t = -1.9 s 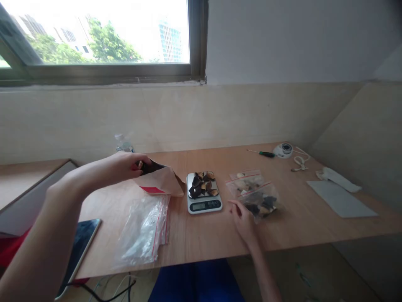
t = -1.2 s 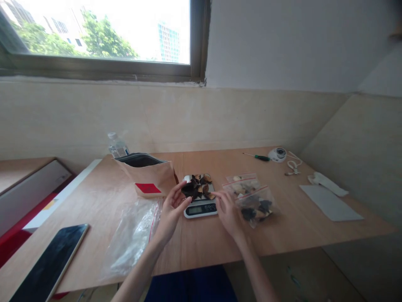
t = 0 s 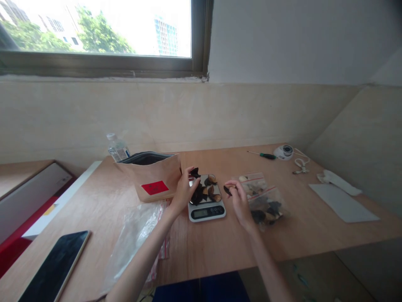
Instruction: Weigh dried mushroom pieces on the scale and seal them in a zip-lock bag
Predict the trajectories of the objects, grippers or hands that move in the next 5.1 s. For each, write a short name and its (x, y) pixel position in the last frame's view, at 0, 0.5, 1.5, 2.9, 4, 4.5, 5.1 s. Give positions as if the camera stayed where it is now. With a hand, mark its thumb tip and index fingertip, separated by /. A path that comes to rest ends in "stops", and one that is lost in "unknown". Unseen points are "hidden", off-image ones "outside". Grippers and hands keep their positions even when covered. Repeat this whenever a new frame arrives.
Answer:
clear zip-lock bag with red strip: hidden hidden hidden (181, 223) (184, 226) (178, 228) (175, 229)
small bunch of black and tan dried mushroom pieces: hidden hidden (225, 198) (246, 227) stops
dark round dried mushroom piece: (195, 173) (193, 175) (196, 181) stops
brown curled dried mushroom piece: (214, 195) (214, 195) (214, 195) (214, 195) (214, 195) (213, 191) (179, 232)
left hand: (198, 179)/(195, 168) (193, 178)/(196, 172) (194, 183)/(197, 176) (191, 248)/(196, 228) (173, 230)/(173, 229) (172, 218)/(174, 224) (162, 223)/(165, 226)
right hand: (230, 187)/(226, 186) (209, 197)/(208, 191) (225, 198)/(225, 200) (202, 233)/(192, 227) (217, 207)/(214, 199) (217, 197)/(214, 194) (194, 204)/(193, 191)

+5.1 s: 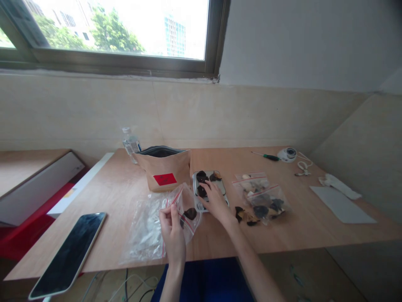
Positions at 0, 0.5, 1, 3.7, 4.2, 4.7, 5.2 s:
left hand: (174, 206)/(176, 211) (171, 208)/(173, 212) (176, 208)/(176, 212) (166, 211)/(168, 214) (169, 206)/(171, 209) (172, 208)/(174, 211) (170, 209)/(174, 215)
right hand: (201, 196)/(199, 184) (207, 194)/(203, 187) (210, 181)/(208, 178) (200, 184)/(193, 182) (196, 214)/(196, 199) (194, 204)/(190, 194) (216, 178)/(215, 170)

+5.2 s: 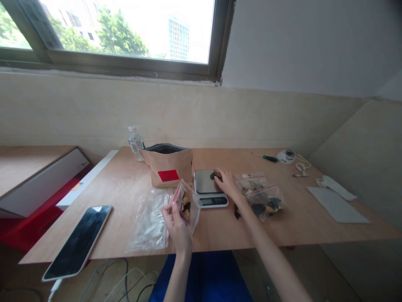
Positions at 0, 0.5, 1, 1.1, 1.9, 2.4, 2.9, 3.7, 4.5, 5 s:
clear zip-lock bag with red strip: (187, 207) (191, 207) (191, 208) (190, 208) (203, 201) (207, 212) (205, 219) (207, 211) stops
brown and tan dried mushroom piece: (215, 175) (211, 176) (193, 189) hidden hidden hidden hidden hidden hidden hidden
left hand: (174, 202)/(177, 208) (179, 200)/(182, 203) (182, 200)/(183, 202) (179, 201)/(181, 202) (181, 201)/(178, 191) (201, 211)/(199, 203) (188, 204)/(193, 206) (189, 199)/(193, 204) (189, 200)/(189, 200) (189, 201)/(188, 202)
right hand: (217, 176)/(216, 169) (214, 180)/(211, 176) (193, 191)/(193, 190) (193, 192)/(192, 187) (215, 201)/(206, 194) (218, 207)/(206, 205) (224, 206)/(214, 210) (221, 203)/(217, 203) (228, 202)/(226, 203) (229, 202)/(226, 201)

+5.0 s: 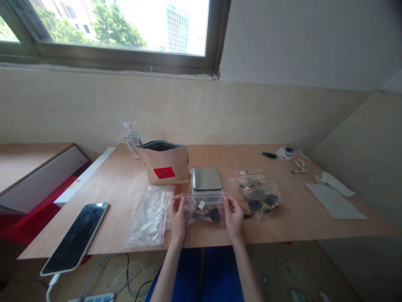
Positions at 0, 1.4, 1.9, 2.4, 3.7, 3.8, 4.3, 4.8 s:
left hand: (184, 198)/(183, 199) (191, 199)/(191, 198) (193, 200)/(194, 201) (192, 199)/(193, 201) (200, 204)/(201, 203) (200, 204)/(201, 203) (199, 205)/(201, 204) (202, 206)/(203, 206)
right hand: (224, 199)/(222, 198) (226, 199)/(224, 199) (225, 200)/(223, 199) (220, 201)/(218, 198) (217, 204)/(216, 202) (217, 204)/(216, 203) (215, 205)/(214, 202) (212, 206)/(210, 206)

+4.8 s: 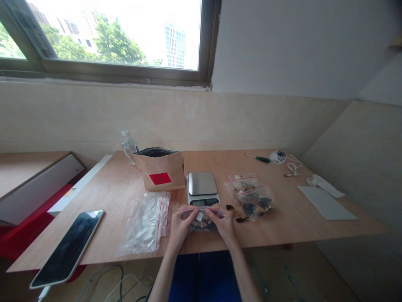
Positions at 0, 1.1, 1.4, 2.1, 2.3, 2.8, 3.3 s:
clear zip-lock bag with red strip: (201, 219) (205, 221) (261, 201) (264, 195) stops
small bunch of black and tan dried mushroom pieces: (237, 214) (237, 214) (237, 214) (237, 214) (232, 213) (232, 204) (201, 181)
left hand: (197, 210)/(199, 210) (188, 209)/(193, 215) (177, 207)/(185, 212) (170, 210)/(177, 217) (166, 202)/(174, 209) (176, 213)/(184, 223) (149, 167)/(152, 162)
right hand: (208, 210)/(206, 211) (217, 208)/(214, 214) (270, 188)/(266, 189) (243, 192)/(241, 183) (228, 217)/(225, 204) (228, 203)/(225, 197) (198, 184)/(197, 175)

